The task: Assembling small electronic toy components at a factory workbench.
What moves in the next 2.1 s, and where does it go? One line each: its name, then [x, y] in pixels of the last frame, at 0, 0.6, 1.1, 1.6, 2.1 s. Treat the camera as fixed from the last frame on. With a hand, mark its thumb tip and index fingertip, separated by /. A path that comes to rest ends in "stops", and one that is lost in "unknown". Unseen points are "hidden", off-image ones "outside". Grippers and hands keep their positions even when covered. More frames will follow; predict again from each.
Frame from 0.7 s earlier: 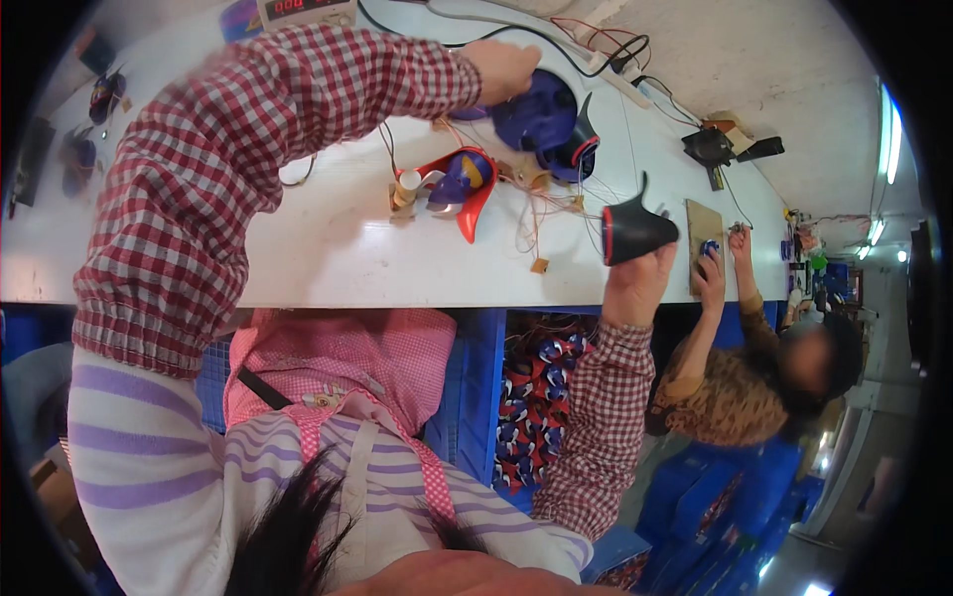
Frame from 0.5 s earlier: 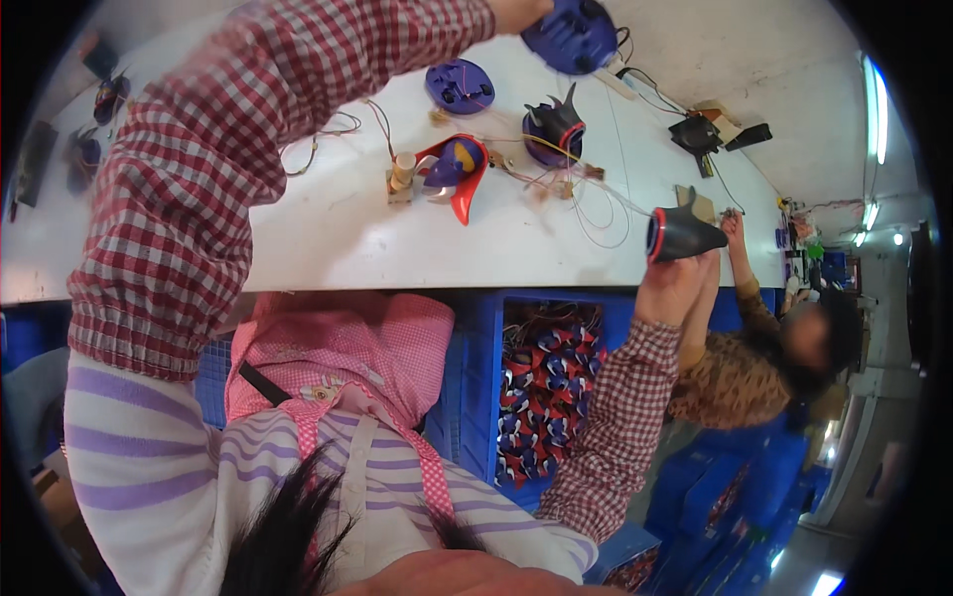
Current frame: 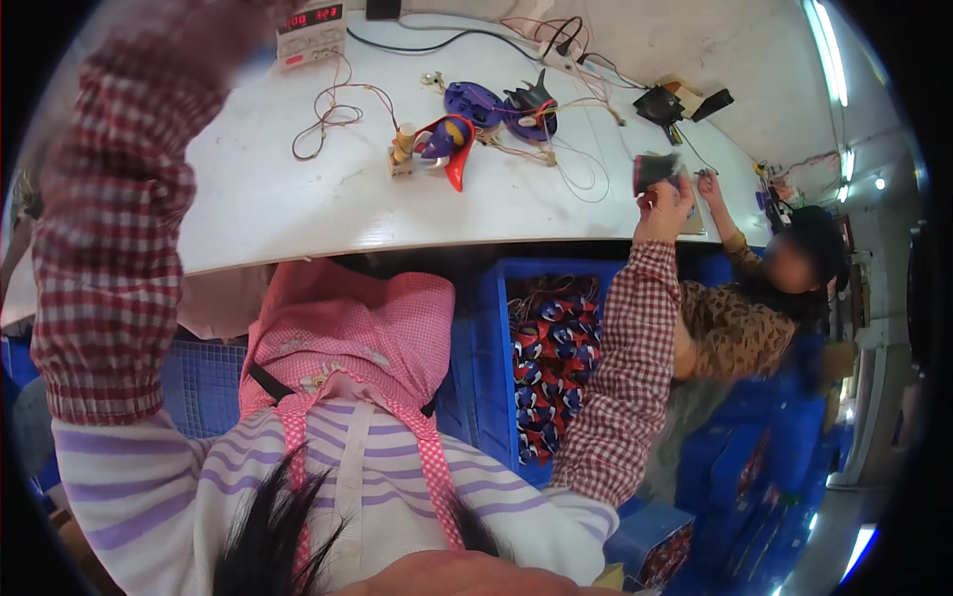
purple round toy base with battery compartment: [464, 18] [353, 37] [358, 119] [329, 143] [286, 150]
black toy shell with red rim: [655, 173] [752, 185] [752, 154] [653, 153] [661, 150]
left hand: outside [291, 4]/[289, 11] [312, 104]/[307, 111] [287, 136]/[285, 143] [245, 145]/[245, 155]
right hand: [667, 182]/[682, 173] [735, 195]/[744, 178] [757, 177]/[776, 171] [662, 169]/[690, 139] [666, 167]/[693, 124]

